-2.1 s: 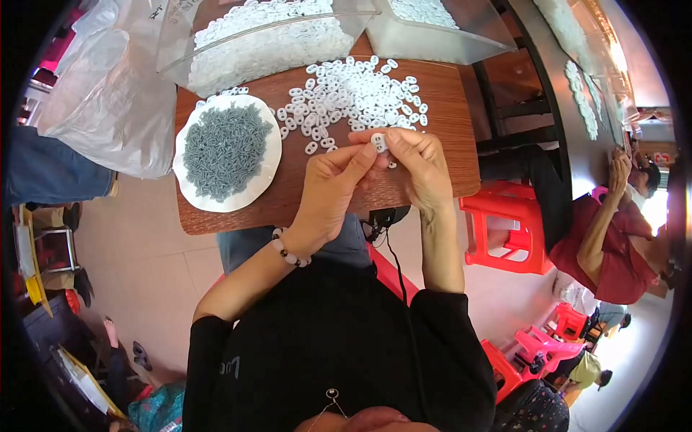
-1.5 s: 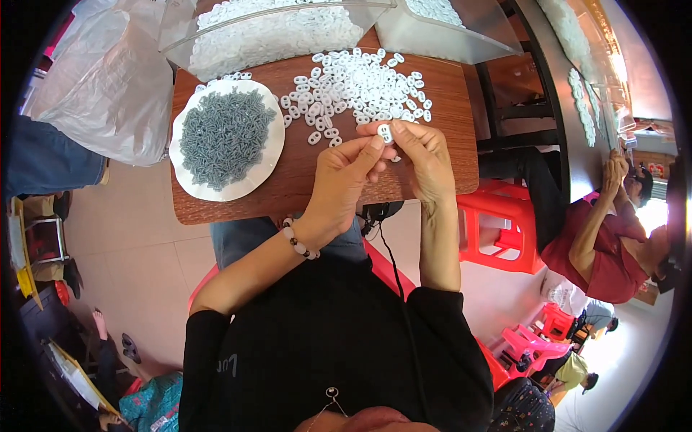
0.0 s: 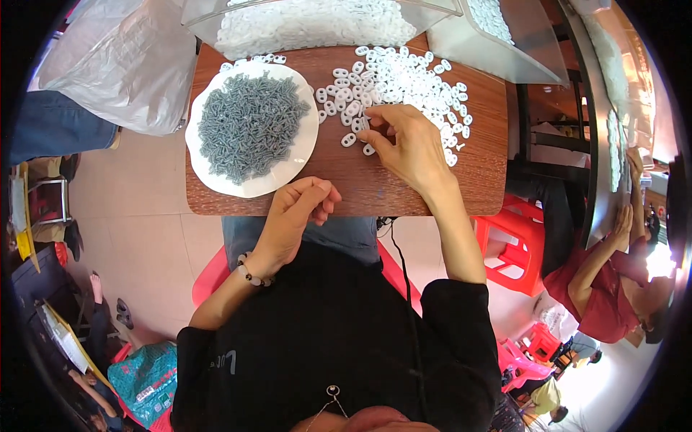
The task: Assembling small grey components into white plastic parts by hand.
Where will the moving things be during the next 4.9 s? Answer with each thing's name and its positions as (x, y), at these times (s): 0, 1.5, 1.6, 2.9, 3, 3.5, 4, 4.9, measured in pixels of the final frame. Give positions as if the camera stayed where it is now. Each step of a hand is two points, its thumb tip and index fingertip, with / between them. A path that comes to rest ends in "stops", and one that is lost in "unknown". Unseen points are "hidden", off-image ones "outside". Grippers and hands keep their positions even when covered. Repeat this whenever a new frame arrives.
left hand: (324, 183)/(334, 200) (327, 182)/(335, 193) (327, 184)/(335, 194) (277, 133)/(282, 130) (273, 132)/(278, 130) (274, 132)/(274, 132) (269, 136)/(267, 135) (264, 130)/(261, 122)
right hand: (369, 132)/(373, 115) (325, 136)/(327, 121) (321, 133)/(320, 117) (288, 136)/(288, 132) (285, 133)/(286, 131) (284, 125)/(288, 126) (274, 123)/(278, 126) (275, 116)/(278, 122)

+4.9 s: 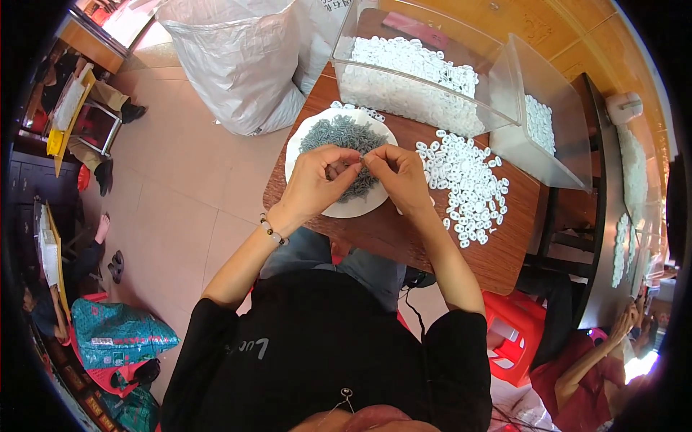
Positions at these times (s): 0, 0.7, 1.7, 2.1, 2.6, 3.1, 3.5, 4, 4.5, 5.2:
left hand: (357, 167)/(356, 160) (352, 169)/(354, 163) (350, 155)/(353, 163) (351, 165)/(352, 162) (377, 203)/(376, 209) (379, 216)/(379, 220) (375, 221)/(375, 221) (318, 185)/(319, 185) (321, 186)/(322, 187) (337, 206)/(337, 206)
right hand: (368, 160)/(366, 165) (367, 160)/(367, 166) (368, 162)/(368, 158) (372, 168)/(375, 166) (392, 215)/(396, 211) (487, 215)/(490, 210) (494, 210)/(498, 205) (412, 181)/(419, 157) (456, 185)/(456, 169) (472, 203)/(469, 193)

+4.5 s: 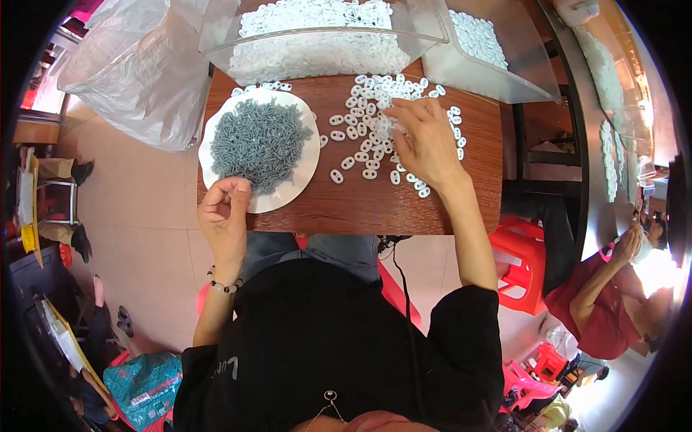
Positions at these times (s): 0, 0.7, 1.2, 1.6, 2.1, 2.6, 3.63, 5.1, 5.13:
white plastic two-hole insert: hidden hidden hidden hidden (364, 182) (341, 195) (352, 210) stops
left hand: (243, 185)/(245, 185) (265, 200)/(266, 199) (302, 208)/(301, 210) (309, 202)/(306, 202) (324, 198)/(328, 196) (329, 194)/(337, 191) (343, 207)/(347, 206) (340, 209)/(342, 211) (339, 209)/(342, 211)
right hand: (396, 132)/(390, 115) (420, 147)/(413, 137) (401, 160)/(402, 155) (395, 152)/(396, 143) (363, 182)/(365, 175) (345, 202)/(348, 195) (356, 215)/(360, 210) stops

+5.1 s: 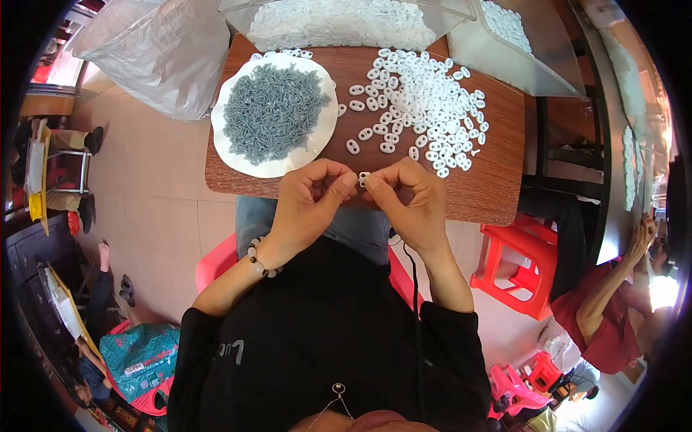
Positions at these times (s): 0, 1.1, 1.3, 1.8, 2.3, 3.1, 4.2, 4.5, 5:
white plastic two-hole insert: (364, 179) (361, 179) (361, 179) (360, 183) (370, 178) (435, 186) (409, 174) stops
white oval two-hole plastic shell: (387, 147) (387, 147) (387, 147) (387, 147) (387, 147) (389, 146) (391, 168) stops
small grey spring: hidden hidden hidden hidden (360, 179) (427, 183) (400, 171) (399, 170) hidden
left hand: (353, 177)/(355, 181) (350, 176)/(353, 181) (350, 178)/(351, 183) (353, 181)/(354, 184) (344, 170)/(359, 178) (387, 152)/(385, 142) (380, 160)/(391, 170) stops
right hand: (373, 182)/(374, 185) (368, 182)/(372, 186) (367, 182)/(371, 186) (366, 181)/(368, 187) (376, 179)/(373, 185) (441, 186)/(436, 191) (414, 177)/(413, 183) (413, 176)/(412, 182) (407, 177)/(405, 182)

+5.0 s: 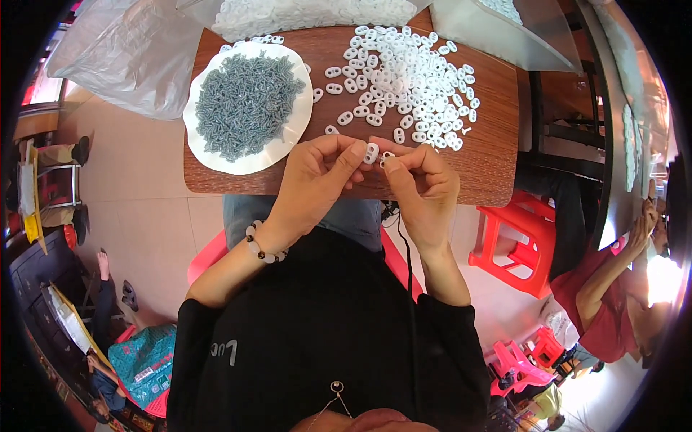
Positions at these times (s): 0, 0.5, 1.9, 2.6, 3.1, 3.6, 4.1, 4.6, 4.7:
white plastic two-hole insert: (387, 159) (383, 164) (381, 203) (385, 206) (385, 215) (382, 218) hidden hidden hidden
white oval two-hole plastic shell: (371, 153) (367, 156) (370, 198) (374, 200) (374, 209) (374, 212) (373, 194) (368, 158) (374, 155)
left hand: (361, 148)/(370, 156) (358, 152)/(368, 157) (368, 189)/(374, 200) (370, 194)/(374, 208) (373, 210)/(378, 210) (374, 212)/(377, 219) (368, 194)/(370, 210) (356, 155)/(366, 171) (361, 150)/(374, 166)
right hand: (390, 163)/(389, 169) (385, 167)/(385, 175) (382, 214)/(356, 171) (388, 220)/(363, 182) (387, 234)/(354, 191) (386, 230)/(357, 198) (381, 207)/(355, 182) (374, 160)/(349, 141) (393, 159)/(355, 134)

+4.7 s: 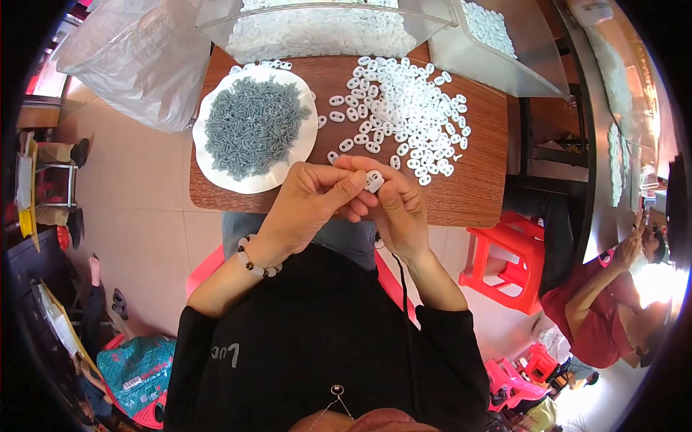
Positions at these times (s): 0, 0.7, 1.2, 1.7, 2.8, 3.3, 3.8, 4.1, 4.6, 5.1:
white oval two-hole plastic shell: (374, 181) (386, 185) (416, 172) (419, 176) (407, 177) (406, 188) (402, 188) (402, 189) (406, 184) (468, 124)
left hand: (363, 177)/(373, 191) (373, 183)/(388, 192) (404, 164)/(415, 178) (407, 168)/(417, 185) (397, 182)/(410, 191) (396, 197)/(407, 200) (393, 197)/(404, 200) (392, 196)/(405, 200) (393, 188)/(406, 191) (369, 167)/(379, 172)
right hand: (391, 185)/(356, 162) (412, 185)/(369, 164) (431, 176)/(405, 149) (430, 179)/(411, 150) (419, 188)/(410, 157) (418, 192)/(400, 170) (417, 191)/(397, 171) (415, 193)/(397, 173) (411, 190)/(401, 170) (481, 125)/(472, 110)

